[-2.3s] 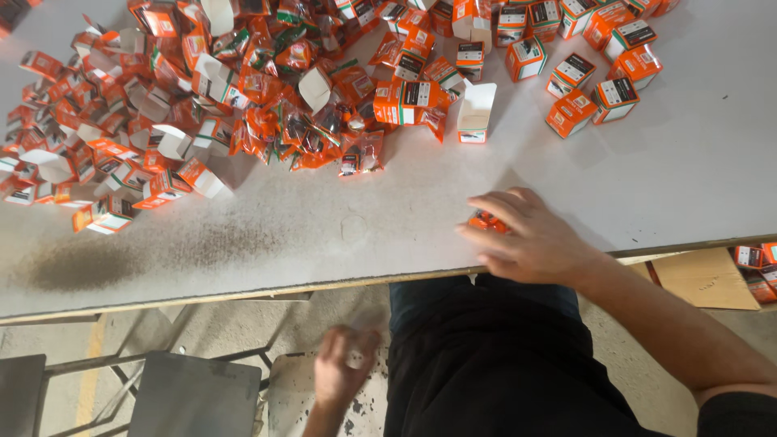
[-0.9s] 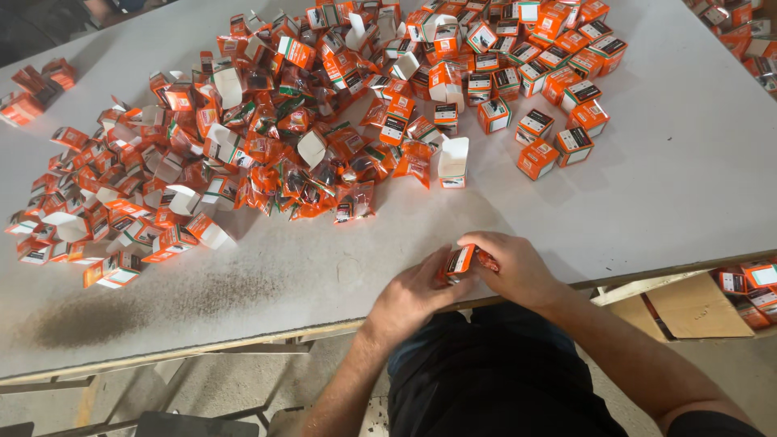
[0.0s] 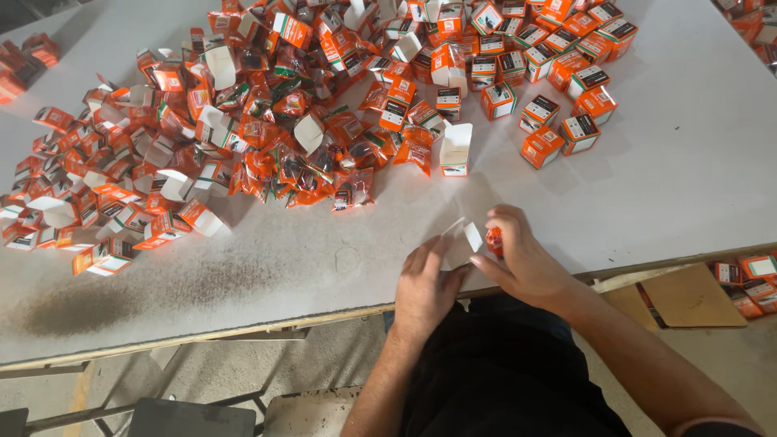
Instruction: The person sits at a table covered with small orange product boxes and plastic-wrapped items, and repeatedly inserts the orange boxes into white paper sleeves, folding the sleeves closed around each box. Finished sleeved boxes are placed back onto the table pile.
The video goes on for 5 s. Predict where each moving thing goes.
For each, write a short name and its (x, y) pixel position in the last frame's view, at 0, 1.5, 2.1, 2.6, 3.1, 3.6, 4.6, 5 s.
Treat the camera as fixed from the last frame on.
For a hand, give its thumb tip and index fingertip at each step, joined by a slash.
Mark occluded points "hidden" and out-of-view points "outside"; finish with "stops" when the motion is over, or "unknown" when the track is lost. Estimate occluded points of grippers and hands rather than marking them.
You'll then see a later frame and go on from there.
orange plastic-wrapped item: (494, 240) (460, 252) (467, 249) hidden hidden hidden hidden hidden
small orange carton: (459, 246) (454, 244) (461, 244) (465, 255) (460, 254) (519, 167) (523, 159) (523, 159)
orange plastic-wrapped item: (352, 189) (352, 189) (352, 189) (352, 189) (352, 189) (358, 187) (546, 232) (498, 248)
small orange carton: (455, 153) (455, 153) (455, 153) (455, 153) (455, 153) (455, 153) (447, 154) (458, 257)
left hand: (464, 272)/(449, 235) (463, 276)/(448, 254) (459, 269)/(462, 247) (459, 272)/(444, 260) (463, 273)/(457, 261) (378, 201)/(360, 177) (454, 174)/(447, 159) (453, 281)/(447, 257)
right hand: (479, 255)/(489, 220) (462, 262)/(458, 239) (470, 268)/(472, 237) (473, 273)/(464, 247) (471, 274)/(464, 259) (516, 213)/(516, 185) (515, 226)/(502, 220) (472, 245)/(478, 228)

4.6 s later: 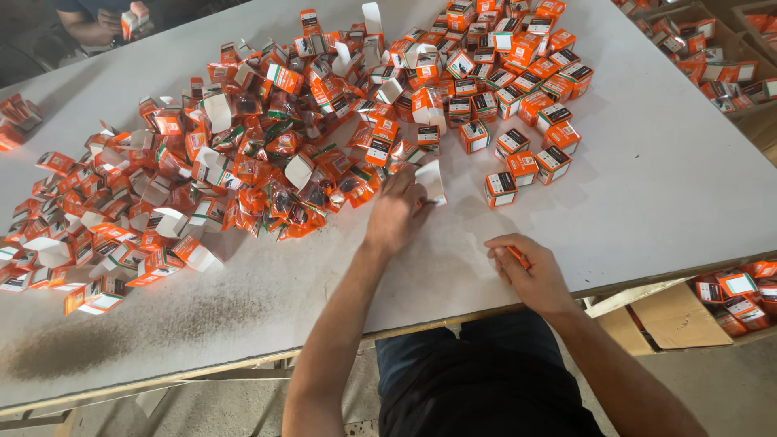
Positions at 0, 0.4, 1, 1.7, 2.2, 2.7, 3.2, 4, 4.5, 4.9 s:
orange plastic-wrapped item: (518, 256) (474, 271) (496, 264) (451, 279) (451, 277) (458, 272) (456, 277) hidden hidden hidden
small orange carton: (429, 187) (444, 283) (450, 274) (447, 277) (448, 275) (453, 272) (457, 275) (460, 287) (484, 194) (485, 189)
small orange carton: (299, 171) (299, 171) (299, 171) (299, 171) (299, 171) (299, 171) (299, 171) (299, 171) (299, 173) (361, 253)
left hand: (437, 205)/(429, 191) (440, 308)/(433, 285) (459, 294)/(439, 265) (459, 298)/(444, 266) (461, 297)/(443, 272) (457, 299)/(453, 273) (460, 301)/(456, 277) (460, 304)/(455, 292) (317, 164)/(300, 150) (369, 226)/(362, 217)
right hand: (497, 252)/(484, 247) (457, 271)/(462, 256) (493, 273)/(491, 237) (458, 294)/(446, 270) (458, 285)/(451, 261) (467, 287)/(465, 257) (466, 280)/(463, 258) (469, 304)/(463, 287) (485, 205)/(477, 179) (337, 198)/(332, 145)

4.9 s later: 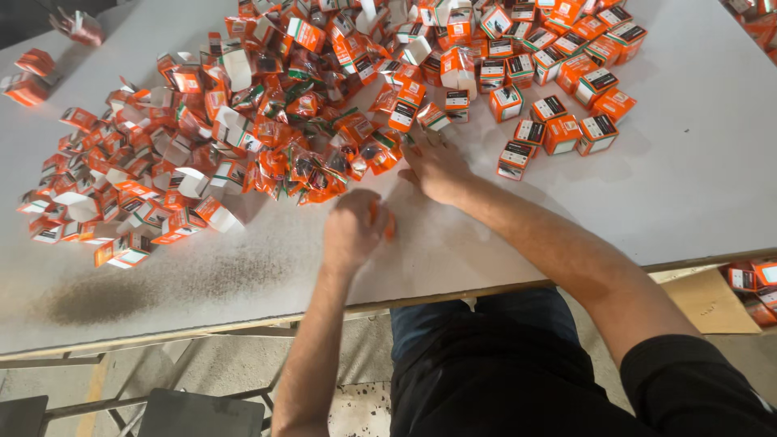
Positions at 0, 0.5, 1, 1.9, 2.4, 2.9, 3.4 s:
small orange carton: (381, 221) (428, 246) (466, 263) (466, 252) (462, 250) (472, 244) (475, 247)
orange plastic-wrapped item: (419, 155) (477, 221) (496, 249) (510, 250) (464, 260) (474, 251) (473, 252)
left hand: (392, 193)/(384, 183) (442, 262)/(418, 233) (475, 277)/(454, 257) (477, 278)/(458, 232) (476, 276)/(460, 232) (477, 267)/(463, 242) (469, 275)/(465, 251)
right hand: (361, 162)/(358, 104) (474, 227)/(463, 203) (474, 248)/(482, 235) (511, 263)/(508, 235) (472, 266)/(466, 250) (476, 252)/(473, 238) (473, 249)/(479, 230)

